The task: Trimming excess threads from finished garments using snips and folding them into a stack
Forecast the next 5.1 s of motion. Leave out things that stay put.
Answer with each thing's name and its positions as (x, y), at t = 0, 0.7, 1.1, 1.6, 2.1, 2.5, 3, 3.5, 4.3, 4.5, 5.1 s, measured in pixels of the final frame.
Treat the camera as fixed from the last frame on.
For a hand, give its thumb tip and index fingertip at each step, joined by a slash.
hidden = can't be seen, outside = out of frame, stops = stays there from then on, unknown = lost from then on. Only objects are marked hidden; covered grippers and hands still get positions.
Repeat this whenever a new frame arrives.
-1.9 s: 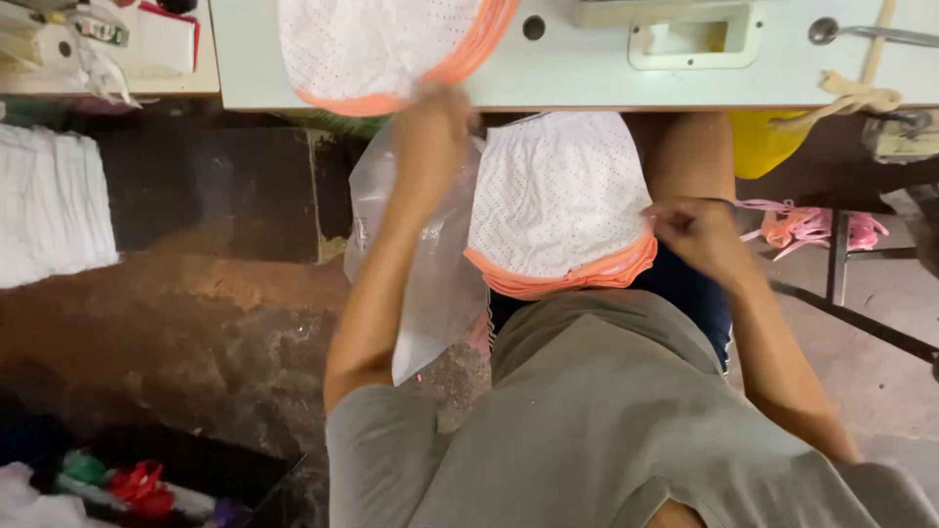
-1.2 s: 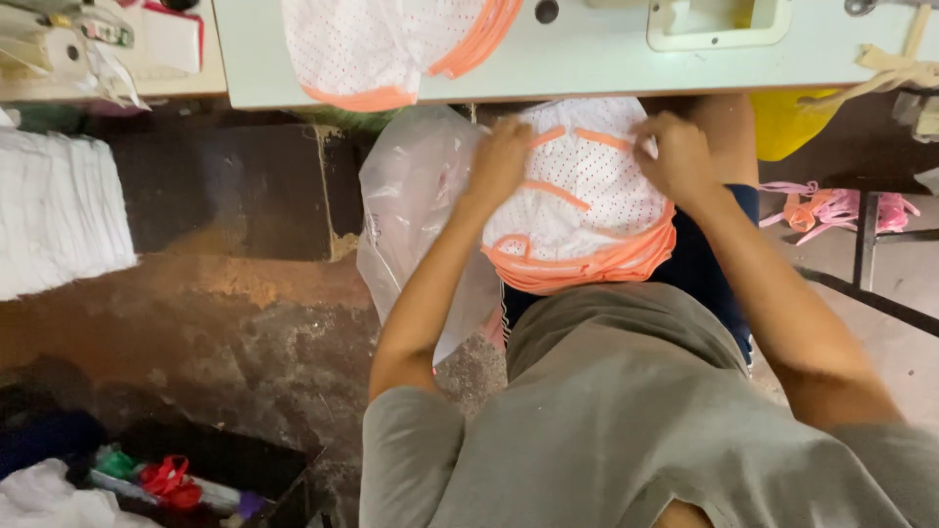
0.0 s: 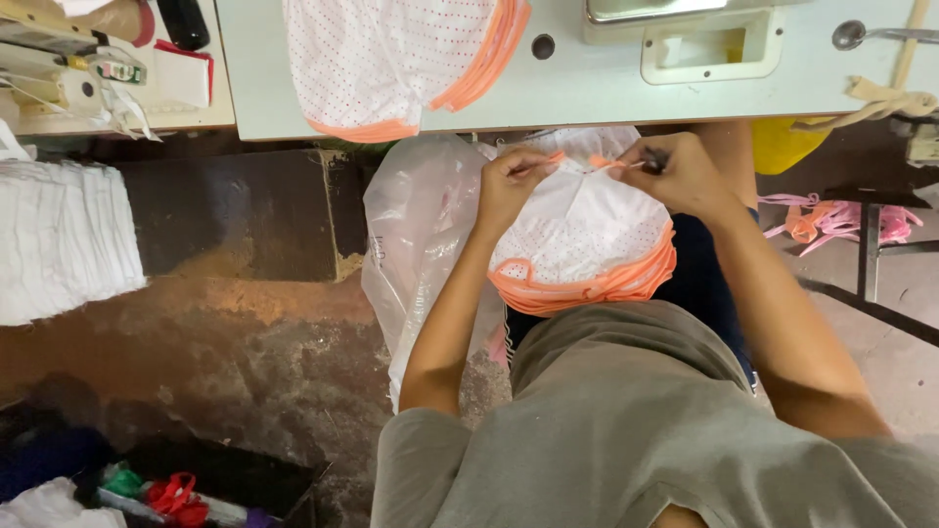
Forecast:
black thread snips: (650, 161) (787, 68) (800, 54) (786, 42) (755, 47) (757, 51) (758, 51) (751, 15) (738, 1) outside outside
white dotted shorts with orange trim: (580, 213) (629, 84) (642, 58) (621, 46) (615, 26) (621, 37) outside outside outside outside outside
left hand: (559, 167)/(552, 158) (647, 17)/outside (664, 4)/outside outside (682, 43)/(682, 41) (625, 78)/(593, 35) (675, 52)/outside (563, 10)/outside outside outside outside
right hand: (612, 173)/(615, 166) (717, 64)/(731, 58) (740, 32)/(742, 41) (733, 16)/(738, 28) (705, 29)/(711, 28) (714, 34)/(706, 36) (696, 37)/(691, 41) outside/(691, 30) outside outside outside

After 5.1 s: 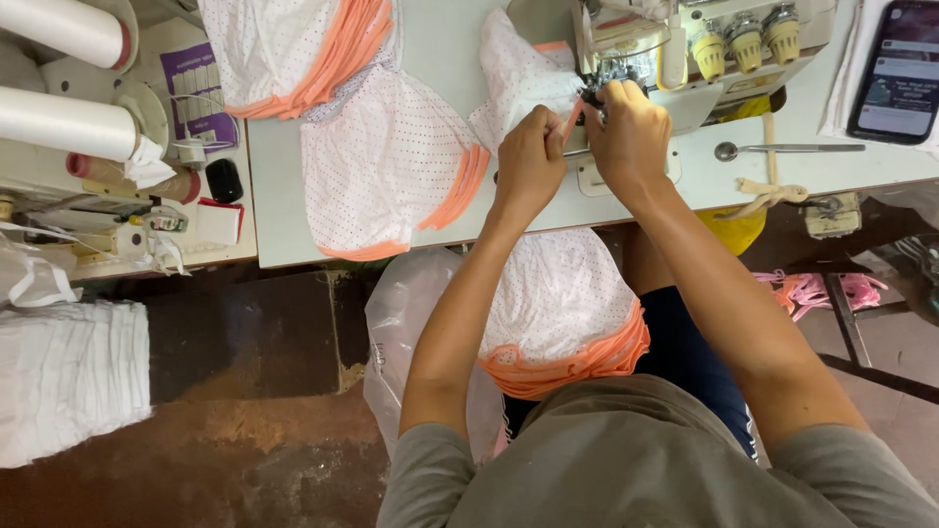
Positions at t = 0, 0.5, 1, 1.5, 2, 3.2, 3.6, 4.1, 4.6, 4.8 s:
black thread snips: (596, 103) (751, 206) (666, 222) (646, 153) (669, 159) (587, 130) (630, 220) (459, 204) (620, 331) (609, 288)
white dotted shorts with orange trim: (524, 81) (527, 115) (528, 92) (543, 156) (577, 165) (556, 191) (540, 313) (378, 188) (391, 219) (391, 219)
white thread scrap: hidden (329, 304) (312, 339) stops
left hand: (551, 134)/(555, 137) (313, 387)/(294, 368) (507, 75)/(495, 79) (557, 141)/(577, 115) (604, 130)/(592, 94) (545, 146)/(540, 145) (498, 306)/(494, 295) (300, 252)/(304, 234) (540, 381)/(535, 374) (518, 337)/(525, 332)
right hand: (593, 105)/(605, 106) (721, 214)/(749, 195) (645, 207)/(636, 239) (594, 152)/(614, 152) (638, 143)/(642, 158) (586, 139)/(576, 138) (599, 244)/(593, 240) (445, 199)/(420, 200) (605, 347)/(600, 344) (598, 304)/(602, 303)

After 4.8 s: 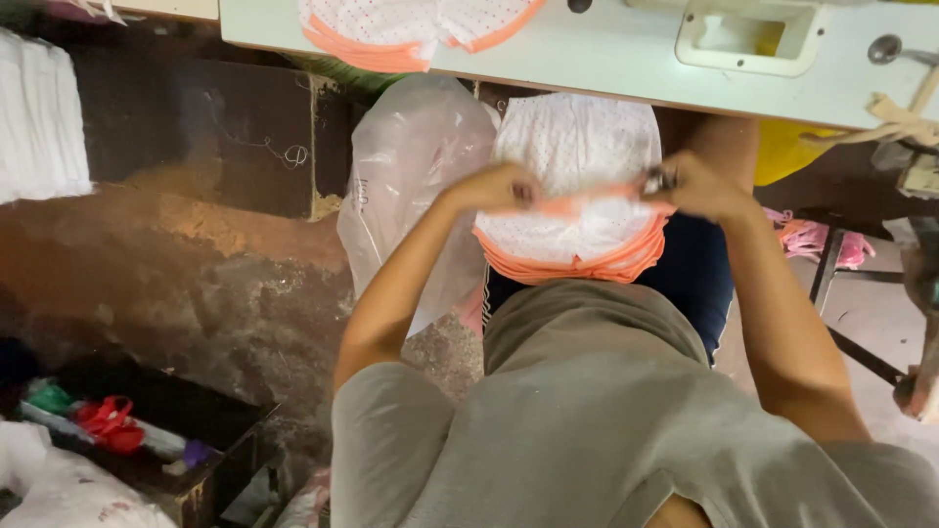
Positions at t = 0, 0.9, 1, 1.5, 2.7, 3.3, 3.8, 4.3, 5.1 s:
black thread snips: (656, 182) (653, 159) (639, 144) (636, 145) (852, 41) (875, 23) (879, 11) outside outside
white dotted shorts with orange trim: (577, 161) (574, 192) (574, 192) (573, 194) (649, 54) (668, 30) (660, 20) (667, 27) outside
left hand: (530, 211)/(538, 206) (560, 147)/(552, 136) (556, 143)/(550, 134) (563, 155)/(558, 147) outside outside outside outside outside
right hand: (635, 198)/(640, 197) (620, 160)/(620, 147) (620, 147)/(617, 137) (608, 162)/(611, 146) (780, 24)/(793, 19) outside outside outside outside/(761, 0)

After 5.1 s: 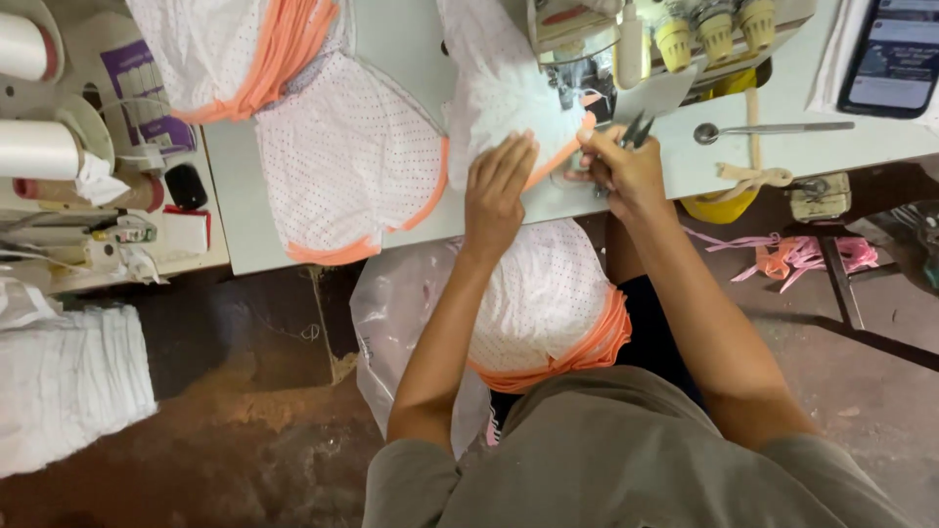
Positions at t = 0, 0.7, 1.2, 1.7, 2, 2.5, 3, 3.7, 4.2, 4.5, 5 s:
black thread snips: (632, 138) (649, 163) (601, 156) (634, 169) (537, 133) (582, 149) (610, 241) (438, 229) (606, 331) (605, 311) (596, 317)
white dotted shorts with orange trim: (511, 95) (489, 83) (507, 151) (540, 146) (509, 122) (526, 177) (514, 295) (346, 193) (351, 162) stops
white dotted shorts with orange trim: (546, 293) (546, 293) (546, 293) (546, 293) (546, 293) (546, 293) (546, 293) (546, 293) (516, 315) (517, 305) (521, 300)
left hand: (512, 172)/(537, 146) (460, 83)/(454, 81) (520, 142)/(542, 113) (562, 124)/(550, 82) (518, 81)/(529, 23) (507, 139)/(490, 110) (493, 255)/(490, 266) (312, 274)/(293, 244) (527, 370)/(524, 367) (515, 367)/(517, 360) (534, 324)/(525, 306)
right hand: (579, 129)/(585, 151) (618, 136)/(625, 169) (551, 160)/(563, 167) (600, 158)/(610, 154) (530, 126)/(523, 121) (564, 149)/(555, 130) (570, 261)/(577, 251) (422, 231)/(406, 224) (589, 346)/(583, 340) (589, 334)/(588, 331) (581, 337)/(580, 322)

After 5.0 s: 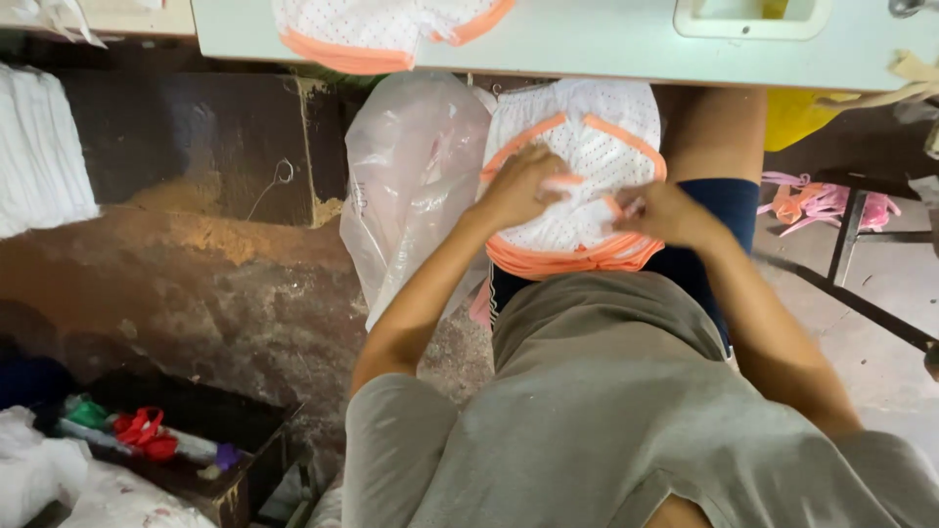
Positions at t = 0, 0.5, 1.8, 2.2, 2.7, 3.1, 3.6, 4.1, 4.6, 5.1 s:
black thread snips: (634, 211) (620, 124) (881, 11) outside outside outside outside outside outside outside
white dotted shorts with orange trim: (575, 169) (577, 181) (708, 20) (700, 13) (692, 3) outside outside outside outside outside
left hand: (569, 203)/(565, 180) (560, 136)/(547, 127) outside outside outside outside outside (666, 40)/outside outside outside
right hand: (611, 229)/(612, 213) (602, 142)/(605, 128) (798, 7)/outside outside outside outside outside outside outside outside/(792, 0)

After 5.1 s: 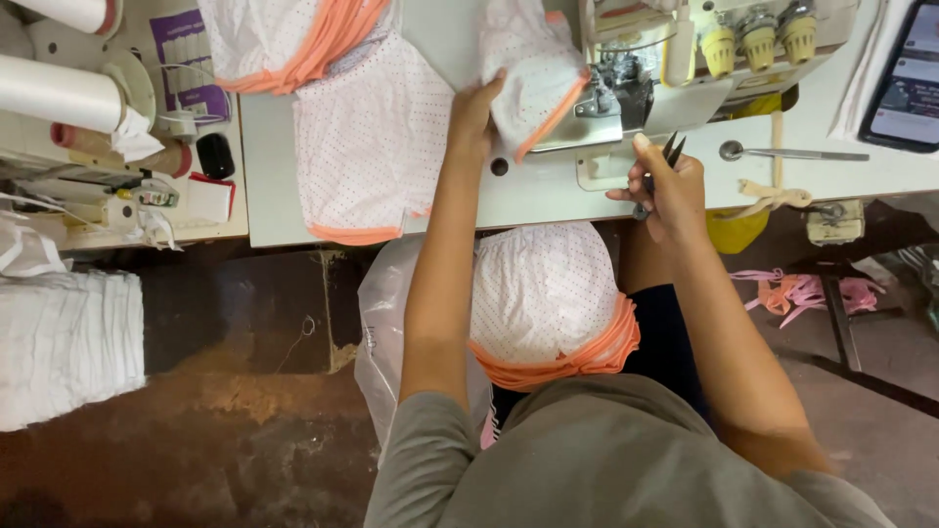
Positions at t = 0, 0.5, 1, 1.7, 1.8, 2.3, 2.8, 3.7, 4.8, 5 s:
black thread snips: (663, 161) (630, 161) (659, 172) (605, 204) (607, 173) (636, 202) (544, 191) (609, 310) (589, 319) (578, 257)
white dotted shorts with orange trim: (531, 76) (546, 148) (575, 156) (552, 171) (555, 178) (567, 232) (378, 175) (386, 215) stops
left hand: (506, 72)/(510, 69) (553, 147)/(578, 124) (604, 134)/(594, 88) (547, 141)/(540, 96) (547, 139)/(526, 94) (558, 209)/(554, 193) (233, 261)/(240, 254) (520, 347)/(522, 347) (525, 355)/(534, 357) (505, 267)/(511, 276)
right hand: (638, 137)/(637, 172) (586, 157)/(598, 167) (633, 160)/(639, 169) (573, 205)/(584, 184) (581, 174)/(581, 147) (609, 215)/(617, 198) (463, 180)/(453, 180) (595, 329)/(590, 326) (583, 335)/(576, 335) (564, 271)/(565, 263)

